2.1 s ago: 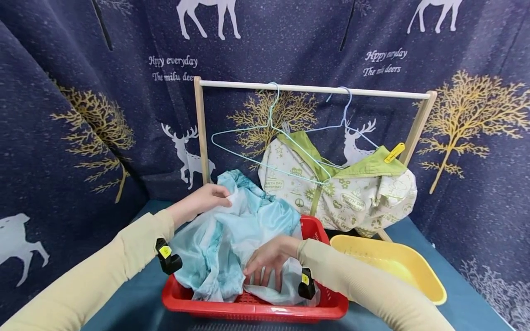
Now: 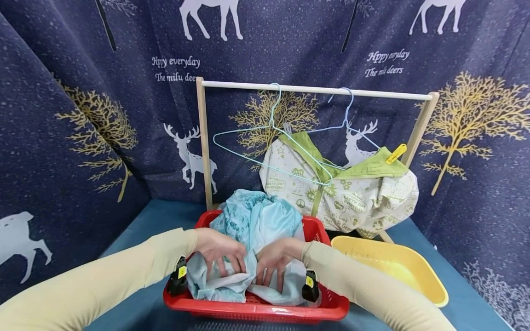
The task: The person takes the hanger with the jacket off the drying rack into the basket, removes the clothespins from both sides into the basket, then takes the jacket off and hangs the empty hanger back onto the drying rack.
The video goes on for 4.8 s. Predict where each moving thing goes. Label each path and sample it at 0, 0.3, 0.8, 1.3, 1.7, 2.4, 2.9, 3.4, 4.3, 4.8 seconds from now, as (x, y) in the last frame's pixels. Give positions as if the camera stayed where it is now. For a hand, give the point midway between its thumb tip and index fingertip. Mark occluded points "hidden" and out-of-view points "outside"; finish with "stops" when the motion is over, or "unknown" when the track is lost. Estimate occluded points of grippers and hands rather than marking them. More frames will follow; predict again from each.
left hand: (243, 267) (242, 272) (245, 272) (245, 273) (245, 273) (245, 274) (245, 273) (245, 264) (222, 213) (215, 188)
right hand: (254, 284) (254, 283) (258, 256) (261, 200) (256, 197) (270, 207) (268, 201) (261, 195) (243, 244) (256, 266)

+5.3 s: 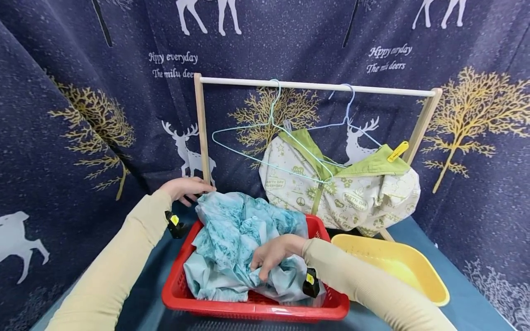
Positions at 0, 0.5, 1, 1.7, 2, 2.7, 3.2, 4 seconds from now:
left hand: (210, 188) (219, 194) (228, 197) (233, 203) (232, 195) (210, 205) (210, 205) (226, 186)
right hand: (257, 283) (246, 280) (250, 281) (252, 284) stops

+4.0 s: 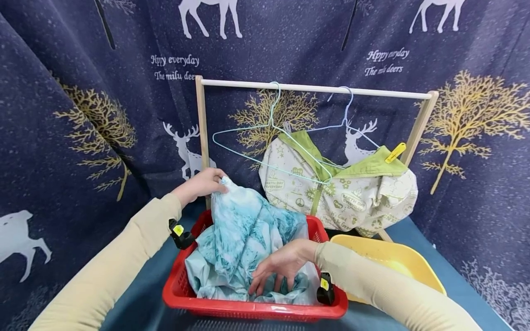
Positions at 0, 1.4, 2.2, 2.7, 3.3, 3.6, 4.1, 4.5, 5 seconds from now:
light blue and white garment: (246, 243) (257, 248) (265, 250) (265, 249) (264, 249) (264, 245) (258, 246) (253, 249) (243, 252)
left hand: (226, 187) (240, 264) (245, 262) (244, 265) (245, 264) (243, 263) (237, 245) (223, 231) (226, 199)
right hand: (253, 286) (263, 287) (270, 195) (275, 202) (277, 201) (272, 198) (260, 204) (260, 222) (258, 255)

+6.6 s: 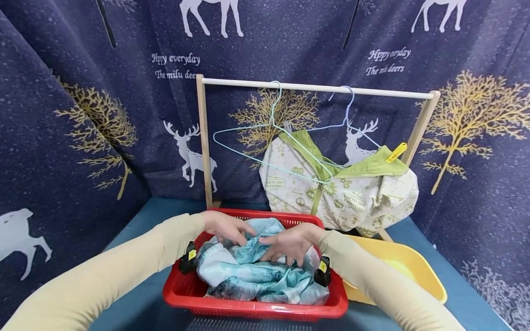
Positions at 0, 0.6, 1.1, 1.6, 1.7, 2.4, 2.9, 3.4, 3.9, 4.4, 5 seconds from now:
left hand: (251, 240) (254, 253) (256, 257) (257, 257) (258, 257) (254, 213) (238, 176) (215, 151) (200, 143) stops

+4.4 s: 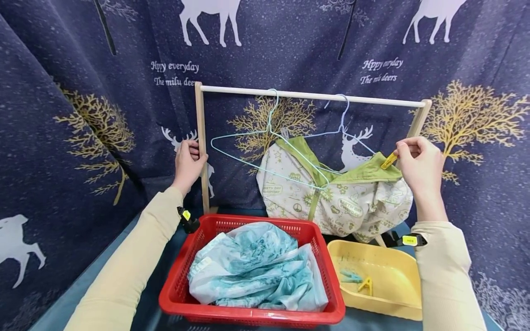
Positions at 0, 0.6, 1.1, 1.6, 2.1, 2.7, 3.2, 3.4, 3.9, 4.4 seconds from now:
green and white jacket pinned on a blue hanger: (337, 195) (336, 194) (335, 192) (334, 192) (333, 188) (331, 179) (329, 193) (328, 195) (322, 206) (317, 210)
right hand: (401, 141) (401, 165) (395, 169) (391, 170) (390, 166) (395, 150) (392, 167) (391, 171) (383, 185) (378, 197)

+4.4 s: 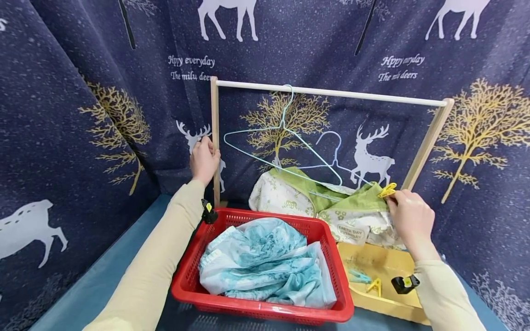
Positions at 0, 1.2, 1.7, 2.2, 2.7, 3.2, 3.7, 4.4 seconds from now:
green and white jacket pinned on a blue hanger: (328, 208) (329, 211) (329, 211) (328, 213) (327, 213) (323, 210) (320, 209) (308, 189)
empty mint green wire hanger: (283, 148) (283, 148) (283, 148) (283, 148) (276, 150) (266, 151) (269, 146) (263, 137)
right hand: (391, 198) (397, 212) (401, 213) (398, 220) (396, 225) (390, 218) (385, 209) (376, 152)

